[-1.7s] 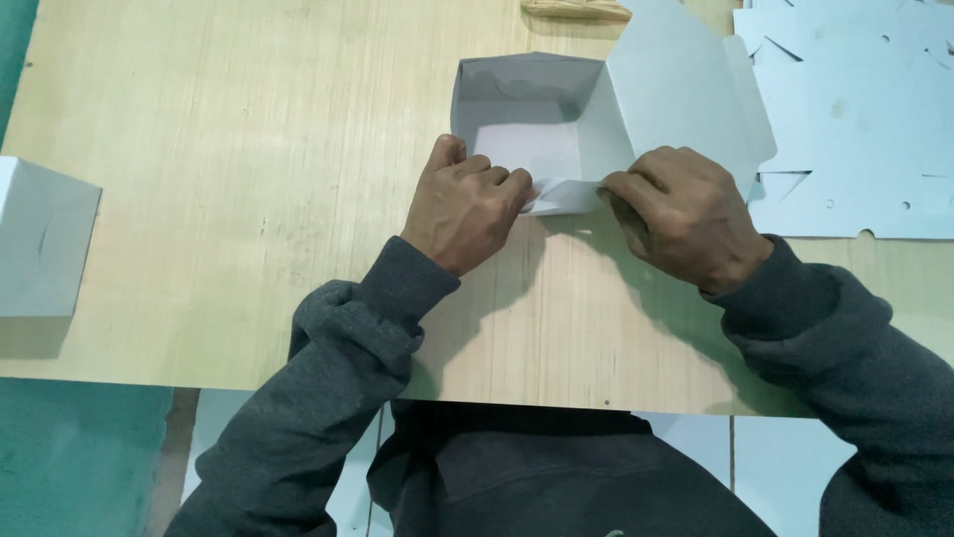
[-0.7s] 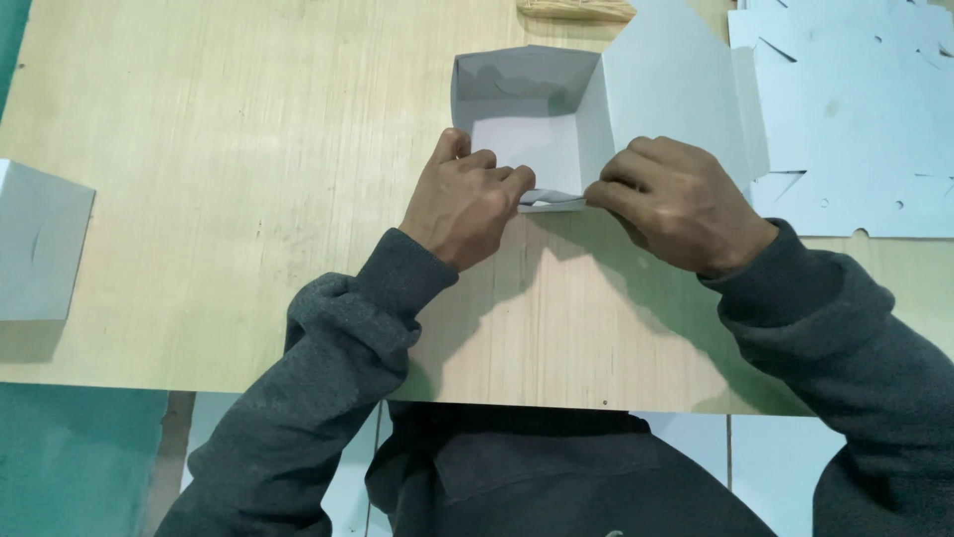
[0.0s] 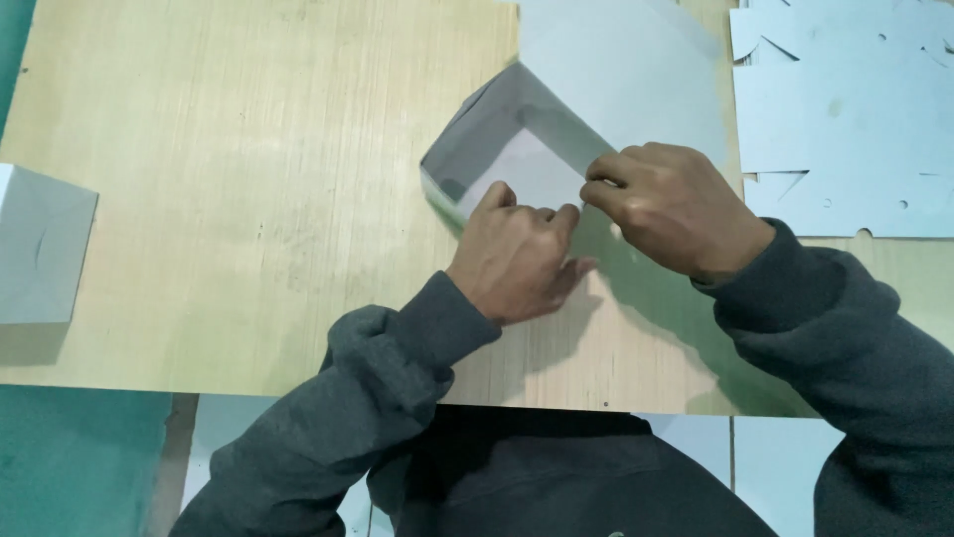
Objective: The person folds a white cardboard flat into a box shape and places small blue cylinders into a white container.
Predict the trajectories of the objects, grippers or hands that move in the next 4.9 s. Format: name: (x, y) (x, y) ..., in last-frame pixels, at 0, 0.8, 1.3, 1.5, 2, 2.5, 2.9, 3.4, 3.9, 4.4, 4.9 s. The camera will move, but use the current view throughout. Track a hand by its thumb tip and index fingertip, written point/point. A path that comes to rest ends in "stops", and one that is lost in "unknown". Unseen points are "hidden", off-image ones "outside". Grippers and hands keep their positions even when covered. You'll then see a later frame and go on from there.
open white cardboard box: (519, 149) (540, 205) (535, 199) (536, 200) (536, 195) (423, 190) (325, 164) (220, 97) (108, 63) (39, 65) (29, 72)
left hand: (579, 259)/(569, 223) (525, 236)/(463, 114) (515, 211)/(461, 131) (488, 195)/(414, 129) (606, 448)/(641, 424) (423, 299)/(401, 266) (306, 233)/(308, 228) (195, 154)/(188, 163) (150, 139)/(155, 132) (94, 129)/(93, 125) (87, 142)/(84, 133)
right hand: (593, 189)/(584, 195) (590, 239)/(614, 126) (600, 236)/(619, 139) (595, 248)/(626, 146) (595, 247)/(601, 137) (481, 233)/(472, 126) (398, 173)/(400, 103) (300, 105)/(308, 38) (185, 73)/(222, 26) (97, 68)/(144, 19) (74, 59)/(121, 43)

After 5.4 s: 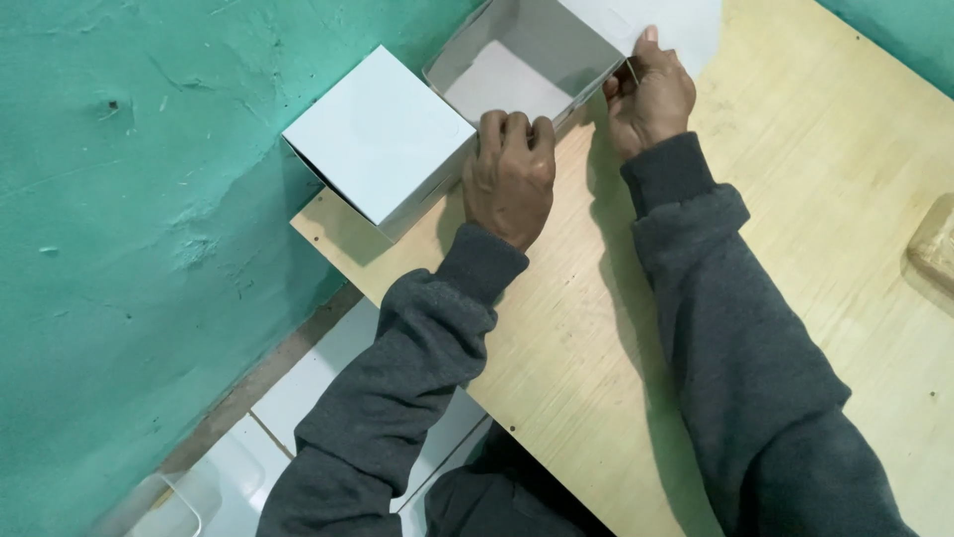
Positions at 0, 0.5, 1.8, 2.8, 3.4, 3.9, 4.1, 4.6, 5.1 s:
open white cardboard box: (522, 63) (502, 38) (459, 64) (479, 61) (478, 60) (485, 60) (486, 62) (484, 63) (484, 74)
closed white cardboard box: (380, 140) (380, 140) (352, 177) (342, 178) stops
left hand: (514, 141)/(531, 133) (512, 96)/(516, 103) (465, 179)/(473, 145) (470, 136)/(480, 129) (483, 129)/(490, 129) (501, 121)/(511, 132) (506, 118)/(512, 132) (520, 116)/(510, 123) (566, 138)/(538, 127)
right hand: (645, 37)/(644, 33) (579, 38)/(571, 60) (538, 54)/(538, 92) (573, 44)/(567, 75) (573, 53)/(557, 66) (576, 65)/(563, 68) (575, 68)/(585, 54) (579, 72)/(596, 59) (606, 112)/(612, 94)

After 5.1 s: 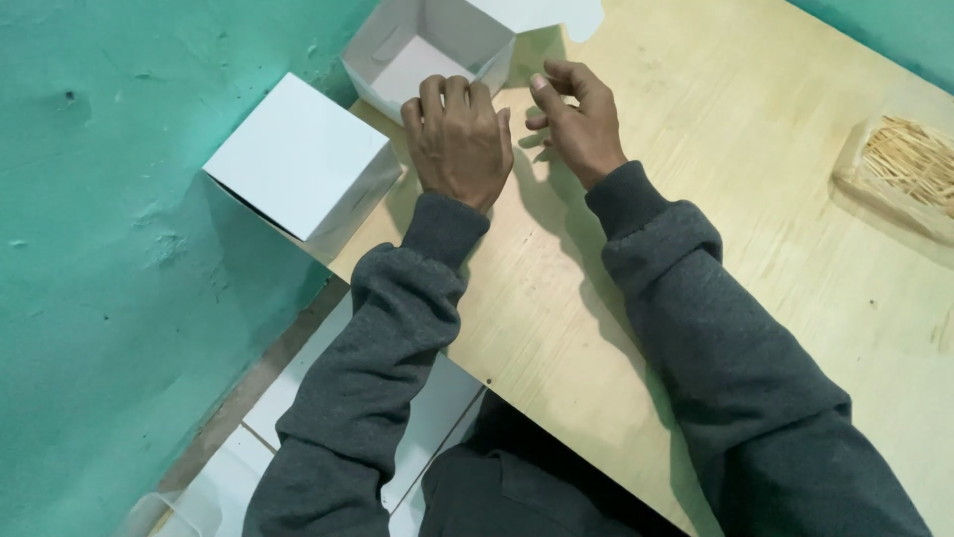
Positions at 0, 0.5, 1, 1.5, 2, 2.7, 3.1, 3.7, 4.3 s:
clear plastic tray of toothpicks: (903, 167) (903, 167) (903, 167) (903, 167) (903, 167) (883, 182) (879, 200) (875, 224) (875, 239)
left hand: (504, 107)/(476, 98) (626, 173)/(599, 161) (838, 274)/(824, 255) (824, 308)/(805, 297) (826, 235)/(843, 189) (856, 194)/(845, 185) (831, 209)/(831, 205) (813, 234)/(818, 232) (802, 250)/(806, 249)
right hand: (537, 78)/(543, 65) (672, 153)/(680, 132) (926, 276)/(943, 251) (887, 319)/(917, 296) (946, 291)/outside outside outside outside (950, 314)/(950, 318)

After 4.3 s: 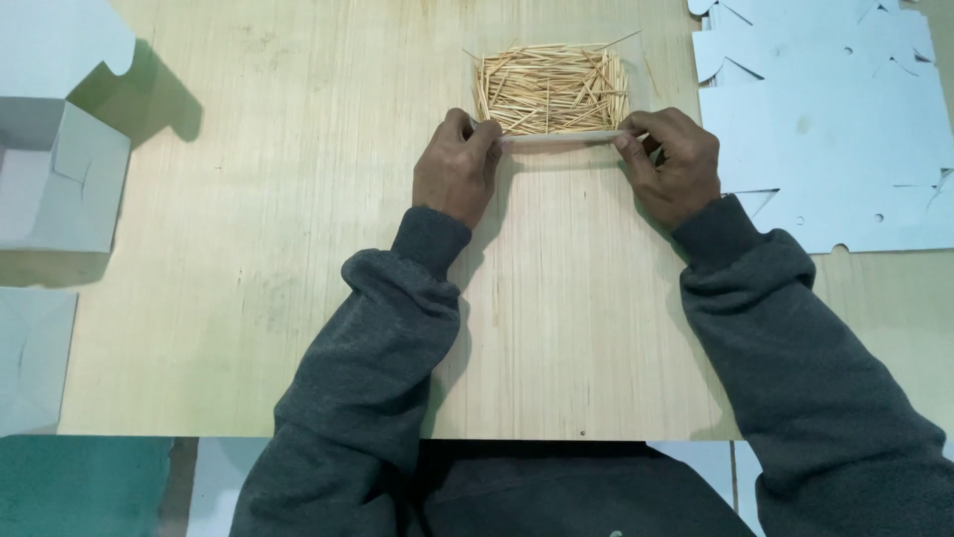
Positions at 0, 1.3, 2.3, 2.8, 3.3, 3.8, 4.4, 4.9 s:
small blue cylindrical container: hidden hidden outside outside outside outside outside (804, 204)
round blue container lid: hidden hidden hidden outside outside outside outside (856, 181)
left hand: (493, 141)/(493, 139) (507, 143)/(498, 111) (677, 204)/(668, 161) (866, 260)/(878, 233) outside outside outside (806, 233)/(786, 182)
right hand: (618, 127)/(624, 129) (622, 132)/(638, 99) (691, 175)/(717, 138) (912, 226)/(927, 211) outside outside outside (808, 188)/(890, 172)

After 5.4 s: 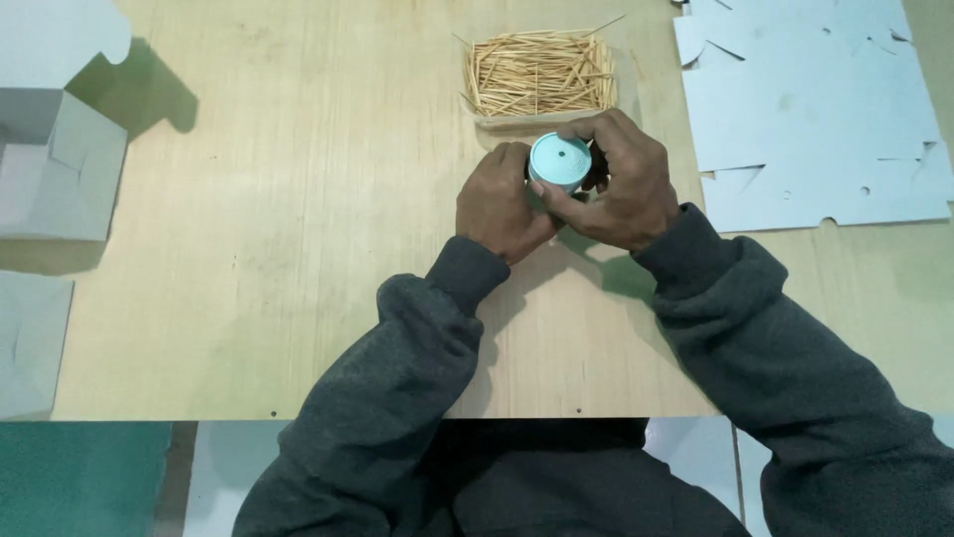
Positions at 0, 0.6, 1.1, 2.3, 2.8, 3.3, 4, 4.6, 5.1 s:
small blue cylindrical container: (556, 173) (548, 187) (549, 193) (546, 202) stops
round blue container lid: (560, 158) (552, 174) (578, 153) (603, 228) stops
small bunch of toothpicks: hidden hidden hidden hidden hidden hidden hidden (566, 114) (559, 76)
left hand: (560, 197)/(536, 164) (544, 197)/(522, 181) (563, 231)/(521, 186) (491, 125)/(500, 121) (499, 159)/(506, 159) (530, 114)/(522, 126) (513, 123)/(516, 130) (525, 126)/(534, 112) (570, 72)/(558, 77)
right hand: (540, 175)/(565, 132) (523, 192)/(553, 150) (591, 197)/(552, 133) (596, 121)/(586, 113) (604, 152)/(597, 149) (640, 66)/(659, 65) (567, 138)/(577, 123) (571, 123)/(572, 113) (552, 94)/(552, 88)

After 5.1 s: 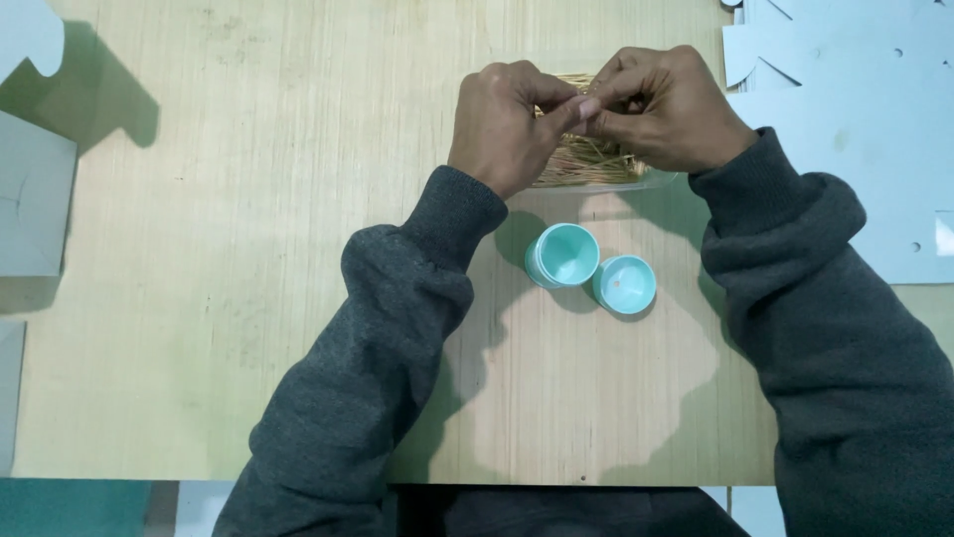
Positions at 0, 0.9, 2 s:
small bunch of toothpicks: (586, 101) (592, 73) (617, 144)
left hand: (600, 102)/(585, 103) (601, 102)/(596, 96) (634, 180)/(628, 162)
right hand: (576, 120)/(576, 112) (584, 89)/(591, 72) (616, 165)/(618, 135)

